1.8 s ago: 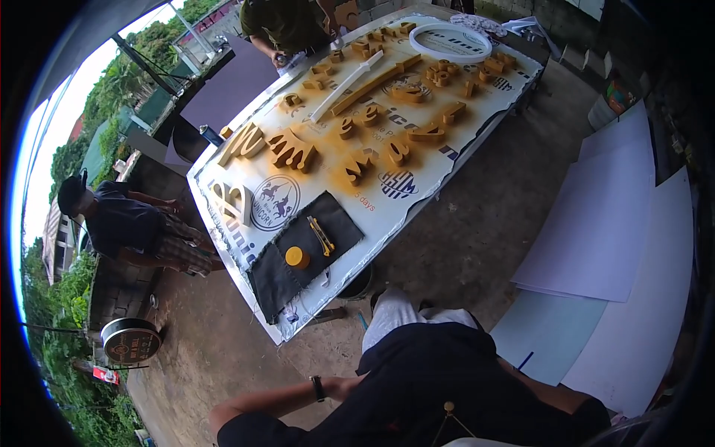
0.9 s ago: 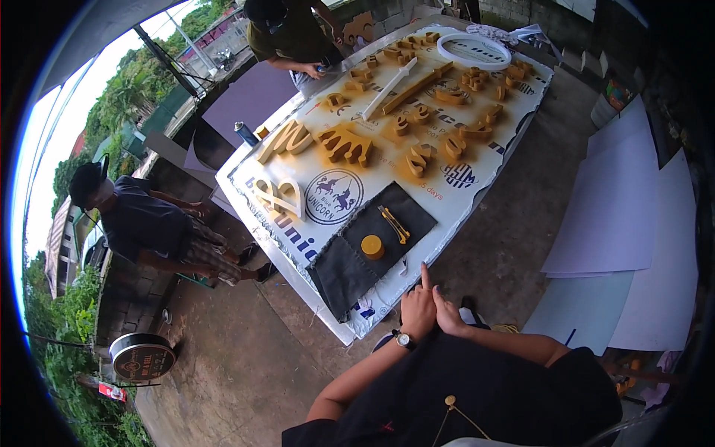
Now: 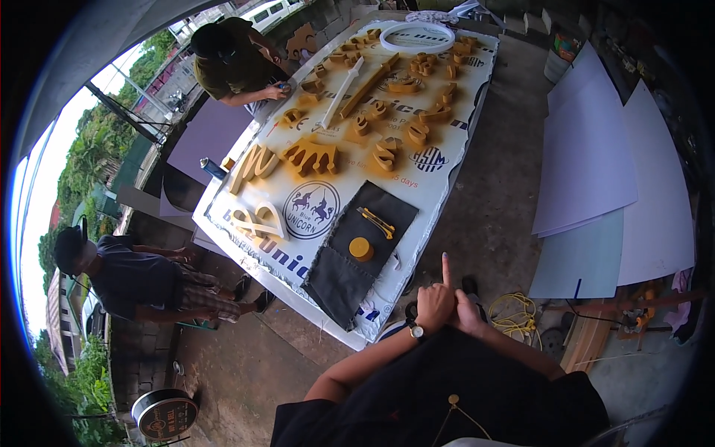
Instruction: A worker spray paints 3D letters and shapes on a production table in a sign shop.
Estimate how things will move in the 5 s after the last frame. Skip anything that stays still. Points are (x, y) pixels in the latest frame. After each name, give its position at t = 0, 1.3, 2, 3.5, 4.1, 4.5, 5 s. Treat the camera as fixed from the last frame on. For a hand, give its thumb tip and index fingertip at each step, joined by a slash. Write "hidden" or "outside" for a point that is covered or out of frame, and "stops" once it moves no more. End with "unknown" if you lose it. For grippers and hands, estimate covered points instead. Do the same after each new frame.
left hand: (446, 291)/(442, 280) (448, 297)/(441, 289) (451, 299)/(445, 284) (449, 292)/(439, 272) (450, 293)/(444, 295) (451, 295)/(445, 291) (452, 295)/(445, 284)
right hand: (453, 288)/(438, 291) (457, 293)/(445, 298) (461, 297)/(452, 302) (456, 292)/(448, 293) (457, 288)/(447, 291) (459, 289)/(450, 295) (459, 290)/(450, 297)

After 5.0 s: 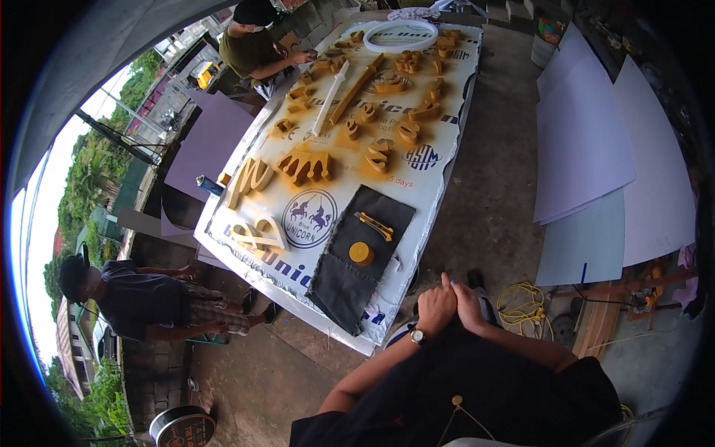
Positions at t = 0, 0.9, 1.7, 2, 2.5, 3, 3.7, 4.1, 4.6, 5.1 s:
left hand: (450, 289)/(442, 278) (450, 286)/(443, 274) (451, 291)/(446, 282) (470, 277)/(476, 273) (444, 241)/(464, 246) (450, 322)/(446, 321) (477, 190)/(472, 194) (485, 146)/(481, 149) (478, 148)/(476, 158) (489, 128)/(487, 132)
right hand: (457, 283)/(449, 291) (457, 281)/(451, 288) (457, 267)/(456, 267) (455, 263)/(450, 267) (531, 245)/(533, 247) (553, 269)/(554, 270) (547, 219)/(548, 220) (540, 172)/(541, 176) (542, 141)/(542, 146) (547, 129)/(548, 132)

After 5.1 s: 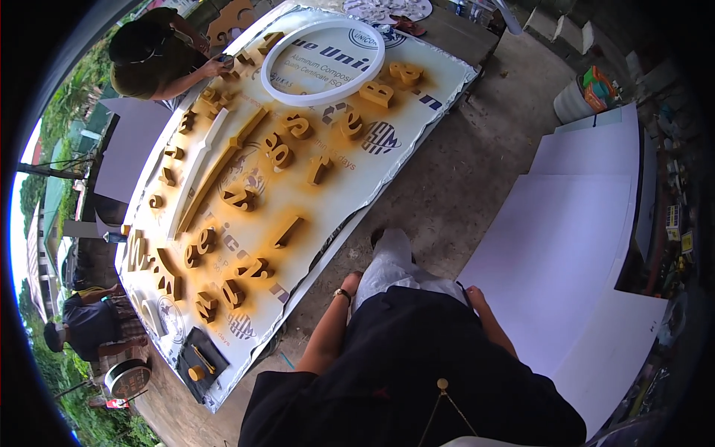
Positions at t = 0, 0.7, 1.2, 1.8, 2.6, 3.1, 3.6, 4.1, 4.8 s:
left hand: (362, 278)/(362, 277) (375, 238)/(372, 245) (379, 227)/(383, 235) (425, 218)/(422, 226) (429, 204)/(427, 210) (445, 207)/(443, 214) (454, 207)/(452, 215) (454, 210)/(452, 216) (450, 215)/(447, 219)
right hand: (464, 290)/(465, 290) (487, 194)/(487, 196) (460, 102)/(456, 96) (449, 76)/(449, 61) (452, 82)/(447, 63) stops

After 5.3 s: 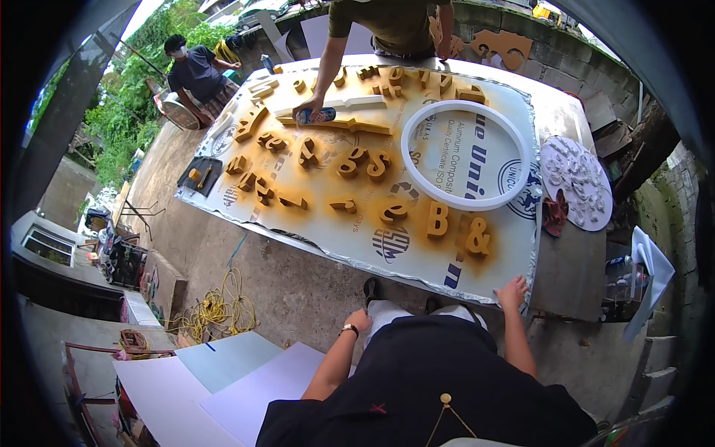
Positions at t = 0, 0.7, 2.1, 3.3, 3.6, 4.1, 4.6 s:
left hand: (370, 317)/(366, 317) (369, 325)/(368, 328) (372, 335)/(368, 334) stops

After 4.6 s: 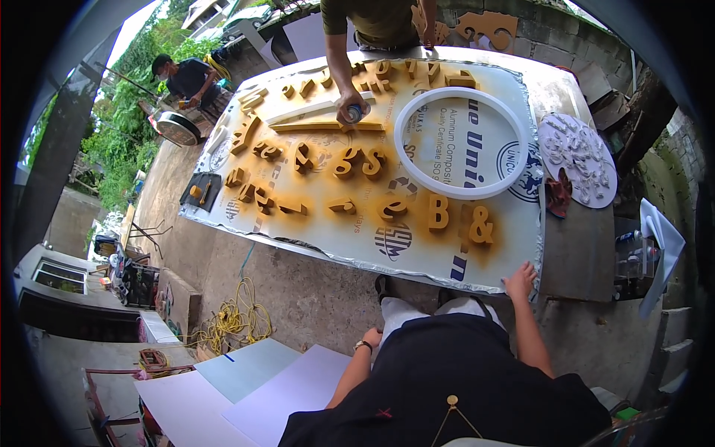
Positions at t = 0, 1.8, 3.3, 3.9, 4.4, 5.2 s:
left hand: (385, 333)/(382, 333) (385, 332)/(382, 331) (386, 333)/(383, 332) (386, 331)/(383, 330) (383, 330)/(382, 328) (382, 348)/(378, 345)
right hand: (508, 280)/(530, 262) (508, 279)/(530, 262) (509, 279)/(530, 261) (509, 279)/(531, 261) (511, 274)/(530, 261) (499, 201)/(499, 180)

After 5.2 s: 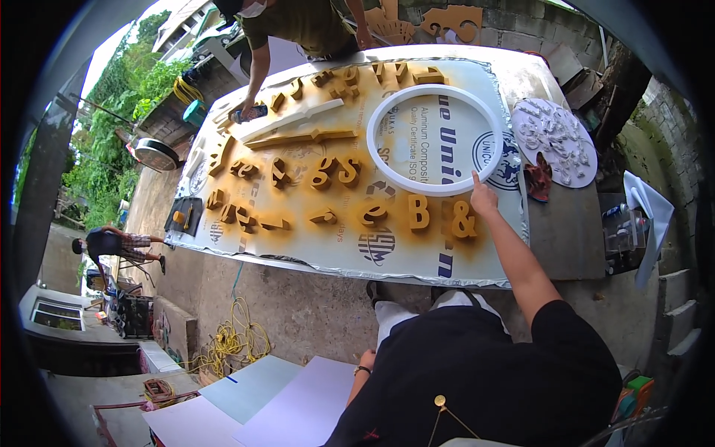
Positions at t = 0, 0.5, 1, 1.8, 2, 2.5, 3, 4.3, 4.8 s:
left hand: (380, 352)/(376, 350) (374, 342)/(373, 341) (376, 343)/(375, 343) (379, 335)/(379, 334) (380, 340)/(379, 341) stops
right hand: (478, 194)/(476, 172) (479, 197)/(476, 175) (492, 219)/(499, 201) (505, 265)/(510, 263) stops

